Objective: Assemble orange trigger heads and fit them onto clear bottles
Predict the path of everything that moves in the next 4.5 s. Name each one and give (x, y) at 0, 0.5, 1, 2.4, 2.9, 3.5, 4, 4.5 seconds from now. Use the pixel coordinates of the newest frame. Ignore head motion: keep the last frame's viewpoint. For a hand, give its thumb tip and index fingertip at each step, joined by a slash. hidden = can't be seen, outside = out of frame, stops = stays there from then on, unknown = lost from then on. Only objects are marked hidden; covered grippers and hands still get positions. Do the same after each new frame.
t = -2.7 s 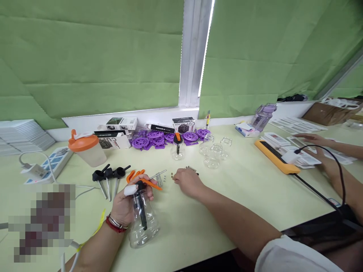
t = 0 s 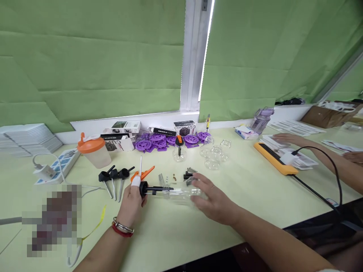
clear plastic bottle: (184, 194) (232, 172) (220, 162) stops
black spray head with metal nozzle: (149, 187) (149, 184) (151, 185) (159, 193) stops
orange trigger lever: (150, 171) (147, 168) (150, 170) (165, 211) (166, 210) stops
black plastic pump tube: (168, 182) (167, 174) (170, 176) (173, 191) (175, 190) stops
right hand: (198, 200)/(189, 201) (230, 180)/(238, 169) (215, 171)/(224, 161) (174, 192)/(173, 193) (174, 191)/(173, 186) (172, 192)/(171, 189) stops

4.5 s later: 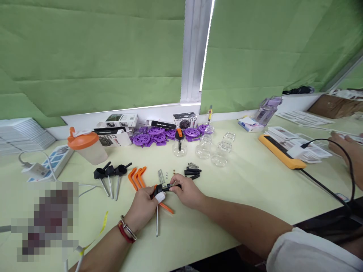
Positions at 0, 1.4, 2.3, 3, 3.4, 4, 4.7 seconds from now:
black spray head with metal nozzle: (158, 190) (146, 192) hidden (143, 196) stops
orange trigger lever: (166, 207) (153, 211) (155, 206) stops
black plastic pump tube: (175, 186) (191, 188) (198, 188) (196, 189) (198, 185) (191, 183) (196, 183)
small metal spring: hidden hidden hidden hidden (181, 185) (181, 181) (188, 161)
left hand: (168, 192)/(166, 197) (148, 193)/(145, 194) (161, 186)/(164, 193) (184, 191)/(186, 194) (173, 186)/(174, 192) (171, 183)/(175, 188) (191, 189)/(193, 174)
right hand: (172, 188)/(171, 186) (189, 188)/(188, 189) (194, 188)/(193, 189) (194, 185)/(194, 188) (195, 184)/(194, 184) (185, 186)/(182, 181) (190, 163)/(184, 160)

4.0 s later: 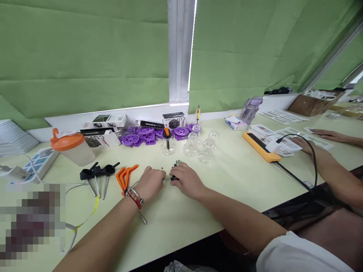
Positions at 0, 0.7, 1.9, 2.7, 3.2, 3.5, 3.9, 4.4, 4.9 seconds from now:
black spray head with metal nozzle: (130, 194) (130, 194) (130, 194) (130, 194) (130, 194) (131, 194) (147, 195) (150, 194) (146, 207)
orange trigger lever: (136, 199) (136, 199) (136, 199) (136, 199) (138, 203) (138, 205) (130, 230) (135, 199) (128, 209)
small metal spring: (167, 178) (176, 159) (181, 161) hidden hidden hidden hidden hidden hidden
thin metal pin: hidden hidden hidden hidden hidden hidden hidden (156, 188) (153, 195)
left hand: (158, 181)/(162, 185) (178, 185)/(180, 171) (183, 186)/(181, 171) (193, 184)/(183, 167) (168, 186)/(164, 174) (135, 194)/(128, 195) (145, 203)/(145, 184) (145, 202)/(153, 193) (142, 213)/(153, 204)
right hand: (172, 182)/(169, 178) (177, 161)/(172, 158) (185, 158)/(183, 160) (182, 161)/(177, 162) (183, 160)/(178, 161) (172, 171)/(165, 172) (157, 191)/(155, 196) (153, 184)/(158, 188) (153, 192)/(159, 191)

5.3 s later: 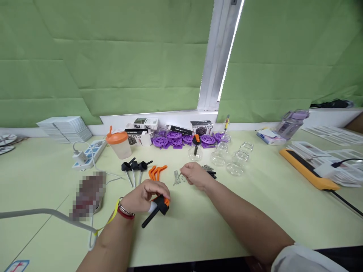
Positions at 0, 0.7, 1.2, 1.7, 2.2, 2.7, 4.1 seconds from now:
black spray head with metal nozzle: (161, 205) (156, 170) (180, 155) (186, 155) (171, 163) (117, 160) (124, 162)
orange trigger lever: (166, 201) (155, 184) (149, 174) (150, 173) (152, 172) stops
clear plastic bottle: (195, 153) (195, 153) (195, 153) (195, 153) (195, 153) (195, 153) (186, 211)
black spray head with orange trigger: (196, 140) (196, 140) (196, 140) (196, 140) (196, 140) (196, 140) (186, 178)
thin metal pin: (180, 175) (170, 177) (171, 177) (171, 177) (171, 177) (171, 177) hidden
left hand: (164, 208)/(170, 201) (161, 175)/(159, 166) (151, 171)/(151, 166) unknown
right hand: (178, 172)/(183, 176) (171, 177)/(171, 184) (182, 158)/(183, 159) (190, 157)/(189, 160) (176, 166)/(175, 168) (181, 169)/(179, 168) (185, 191)/(186, 165)

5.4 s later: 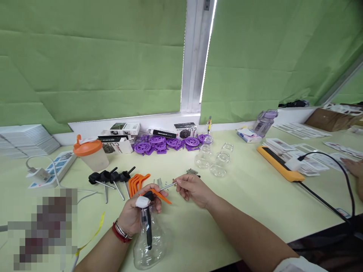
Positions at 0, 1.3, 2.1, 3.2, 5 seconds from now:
clear plastic bottle: (149, 243) (145, 233) (144, 234) (142, 233) (169, 201)
black spray head with orange trigger: (149, 197) (141, 190) (141, 190) (139, 189) (148, 196)
left hand: (149, 203)/(158, 191) (139, 193)/(148, 183) (139, 193)/(149, 184) (137, 193)/(147, 184) (150, 184)/(148, 197)
right hand: (176, 179)/(175, 185) (176, 188)/(178, 194) (175, 187)/(174, 191) (178, 186)/(178, 192) (176, 224)/(173, 185)

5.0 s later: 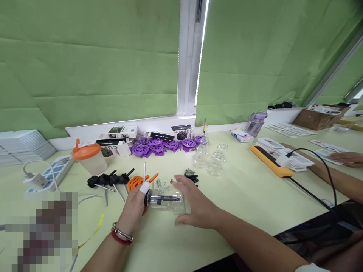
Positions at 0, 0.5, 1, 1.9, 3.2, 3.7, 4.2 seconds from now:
clear plastic bottle: (169, 199) (169, 199) (169, 200) (226, 174) (218, 165) stops
black spray head with orange trigger: (148, 196) (148, 197) (147, 199) (140, 193) (159, 200) (156, 203) (156, 202)
left hand: (150, 185)/(149, 197) (149, 185)/(148, 196) (149, 185)/(148, 195) (139, 180)/(139, 195) (162, 213)/(155, 184) (164, 205)/(163, 204) (163, 201)/(163, 202)
right hand: (176, 221)/(172, 185) (178, 186)/(175, 179) (173, 201)/(171, 185) (223, 182)/(230, 170) (181, 201)/(171, 200) (173, 207)/(173, 212) (170, 203)/(167, 195)

